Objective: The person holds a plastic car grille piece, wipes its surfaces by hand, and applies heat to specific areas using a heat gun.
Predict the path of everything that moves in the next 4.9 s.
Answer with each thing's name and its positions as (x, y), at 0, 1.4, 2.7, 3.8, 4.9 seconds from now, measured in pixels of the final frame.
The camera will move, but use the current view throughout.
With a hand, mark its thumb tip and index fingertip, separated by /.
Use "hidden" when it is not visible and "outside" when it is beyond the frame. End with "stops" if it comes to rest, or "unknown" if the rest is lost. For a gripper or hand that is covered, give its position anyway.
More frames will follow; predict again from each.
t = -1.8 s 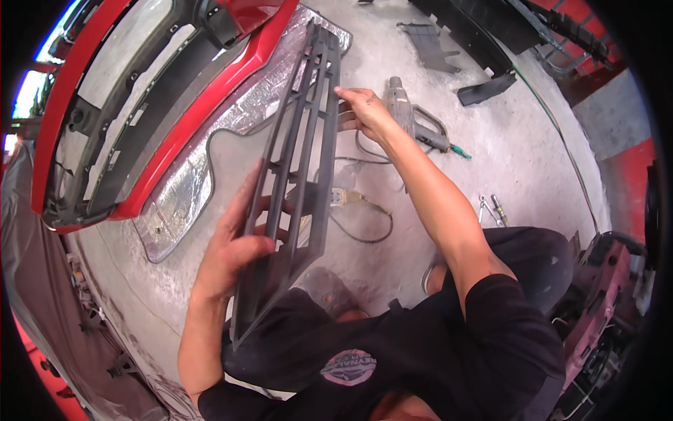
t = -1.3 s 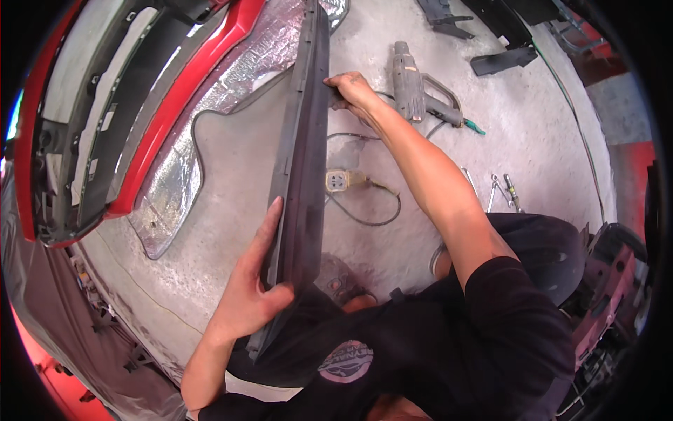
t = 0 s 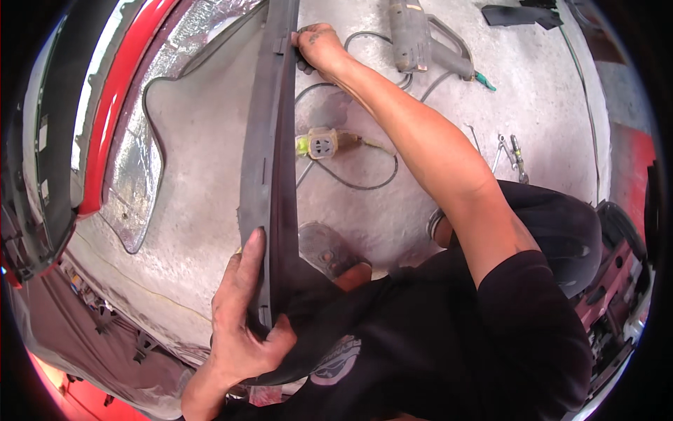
black plastic slatted car grille: (271, 126) (214, 128) (279, 123) (284, 122) (173, 139)
right hand: (287, 34)/(289, 49) outside (295, 50)/(289, 57) (295, 46)/(287, 41) outside

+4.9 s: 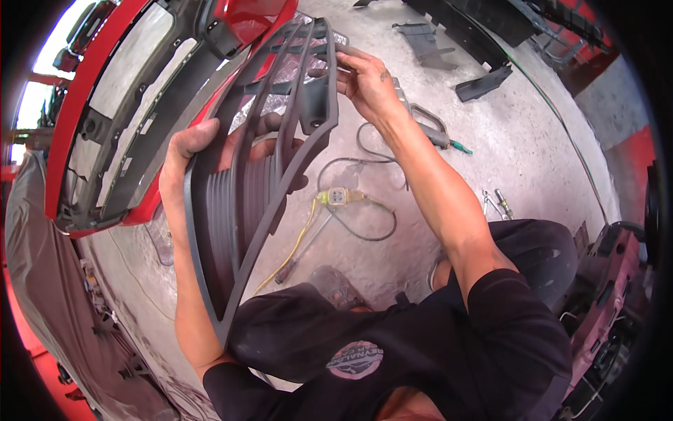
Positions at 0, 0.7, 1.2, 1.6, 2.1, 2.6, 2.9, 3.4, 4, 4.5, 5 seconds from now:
black plastic slatted car grille: (271, 126) (261, 130) (312, 115) (282, 117) (288, 115) (294, 127) (305, 132) (321, 132) (285, 116) (261, 87) (273, 66)
left hand: (201, 118)/(268, 100) (185, 126)/(256, 103) (235, 143)/(278, 107) (208, 159)/(252, 115) (222, 161)/(256, 113) (256, 199)/(267, 147) (286, 223)/(287, 168) (294, 152)/(293, 150) (256, 163)/(247, 138) (182, 164)/(179, 131) (187, 152)/(188, 140)
right hand: (341, 53)/(324, 42) (335, 58)/(318, 45) (352, 44)/(332, 38) (331, 47)/(315, 39) (334, 51)/(318, 38) (332, 57)/(321, 53) (331, 56)/(319, 62) (339, 88)/(334, 80) (318, 102)/(313, 85) (297, 67)/(289, 58) (309, 66)/(313, 51)

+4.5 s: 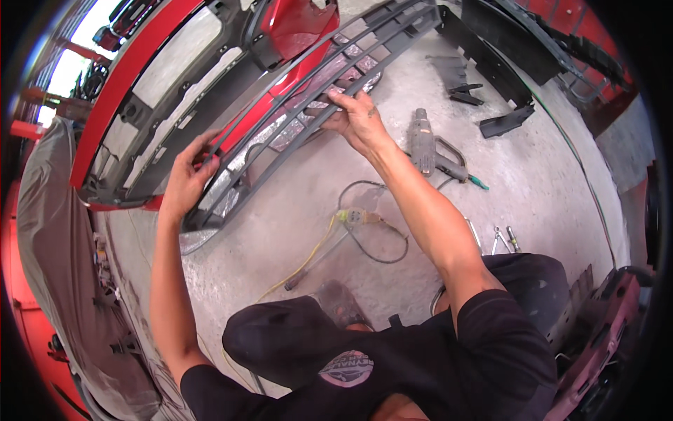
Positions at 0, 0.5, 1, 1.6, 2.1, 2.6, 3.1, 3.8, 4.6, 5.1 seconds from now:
black plastic slatted car grille: (300, 105) (312, 88) (319, 87) (321, 95) (316, 106) (325, 108) (336, 112) (338, 102) (363, 102) (340, 108)
left hand: (218, 163)/(220, 132) (224, 153)/(227, 142) (239, 145)/(234, 132) (310, 120)/(308, 102) (313, 128)/(313, 127) (239, 135)/(230, 125) (277, 168)/(264, 163) (269, 178)/(264, 176) (273, 185)/(259, 181) (270, 179)/(267, 184)
right hand: (334, 91)/(327, 81) (345, 92)/(350, 77) (348, 96)/(352, 81) (316, 124)/(321, 103) (307, 148)/(311, 126) (341, 118)/(341, 98) (359, 114)/(356, 100) (394, 77)/(382, 71) (395, 84)/(387, 73) (388, 83)/(379, 75)

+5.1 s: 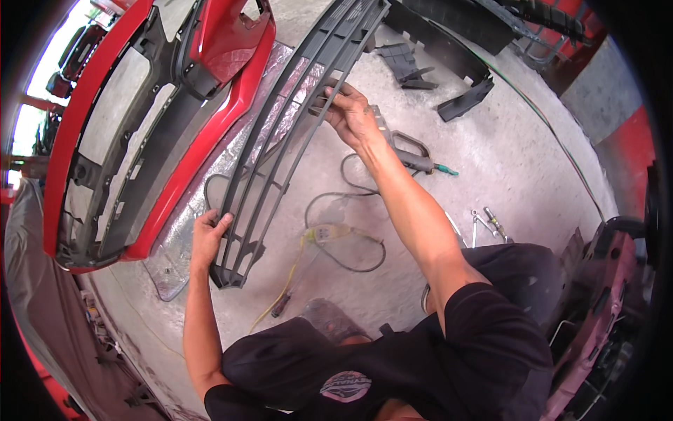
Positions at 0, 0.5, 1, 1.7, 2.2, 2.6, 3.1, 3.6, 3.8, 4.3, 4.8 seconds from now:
black plastic slatted car grille: (284, 126) (274, 143) (276, 143) (284, 167) (300, 183) (277, 205) (266, 205) (278, 210) (292, 206) (285, 204) (284, 209)
gray corded heat gun: (397, 149) (397, 149) (397, 149) (397, 149) (397, 149) (386, 149) (384, 149) (357, 88) (325, 81) (277, 110) (280, 130)
left hand: (229, 215)/(228, 219) (260, 234)/(273, 246) (261, 200)/(286, 212) (190, 185)/(260, 147) (240, 229)/(295, 181) (239, 236)/(287, 195) (224, 218)/(271, 185) (256, 235)/(296, 211) (288, 247)/(299, 219) (290, 253)/(290, 222) (288, 253)/(285, 225)
right hand: (329, 89)/(319, 82) (311, 95)/(305, 85) (299, 99)/(323, 77) (304, 68)/(310, 57) (301, 92)/(302, 88) (405, 151)/(401, 137) (415, 162)/(408, 145) (403, 93)/(393, 86) (384, 78)/(377, 72) (343, 81)/(340, 85) (326, 83)/(331, 96)

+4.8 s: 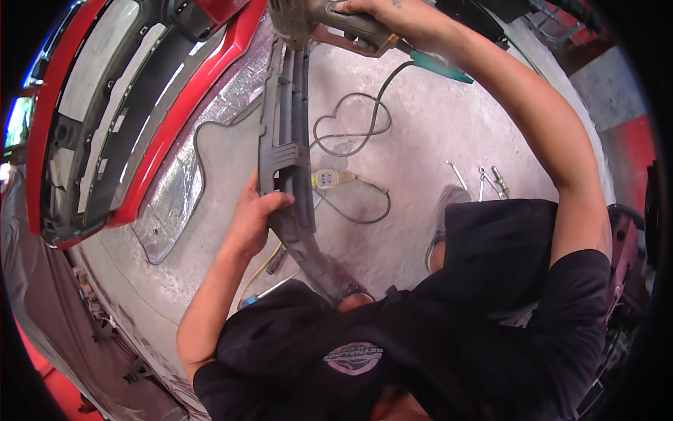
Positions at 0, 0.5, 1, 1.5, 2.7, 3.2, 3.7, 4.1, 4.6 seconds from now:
black plastic slatted car grille: (286, 147) (279, 145) (278, 124) (278, 128) (276, 132) (279, 130) (270, 135) (271, 130) (263, 128)
gray corded heat gun: (307, 17) (315, 19) (292, 10) (298, 7) outside outside outside outside outside
left hand: (289, 197)/(286, 166) (257, 167)/(276, 146) (226, 121)/(273, 107) (260, 158)/(267, 144) (265, 173)/(269, 157) (265, 177)/(270, 157) (259, 176)/(263, 158) (263, 169)/(266, 155) (261, 166)/(267, 150)
right hand: (344, 8)/(347, 23) (346, 7)/(349, 20) outside outside/(337, 5) outside outside outside outside/(337, 5) outside

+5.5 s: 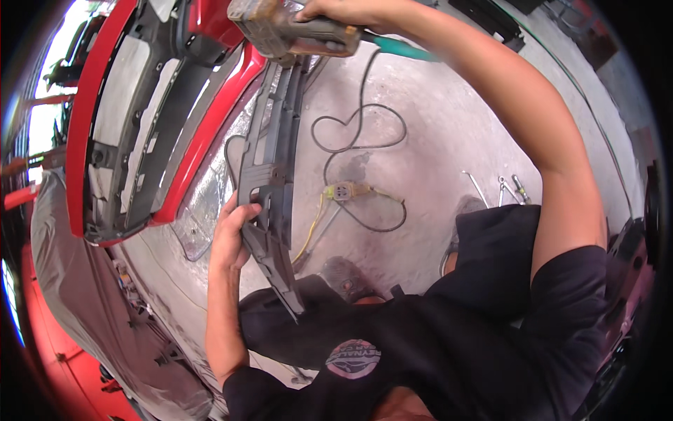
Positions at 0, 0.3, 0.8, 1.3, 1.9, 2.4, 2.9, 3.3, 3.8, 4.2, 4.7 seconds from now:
gray corded heat gun: (279, 26) (279, 20) (289, 10) (291, 12) (289, 23) (287, 22) (290, 13) (293, 14) (300, 13) (294, 20) (282, 28)
right hand: (307, 20)/(318, 26) (297, 11)/(304, 20) (296, 5)/(305, 11) (301, 6)/(307, 11) (307, 4)/(309, 14) outside/(307, 8) (299, 4)/(309, 11) (305, 3)/outside (310, 2)/outside (313, 5)/(317, 8) (312, 13)/(314, 24)

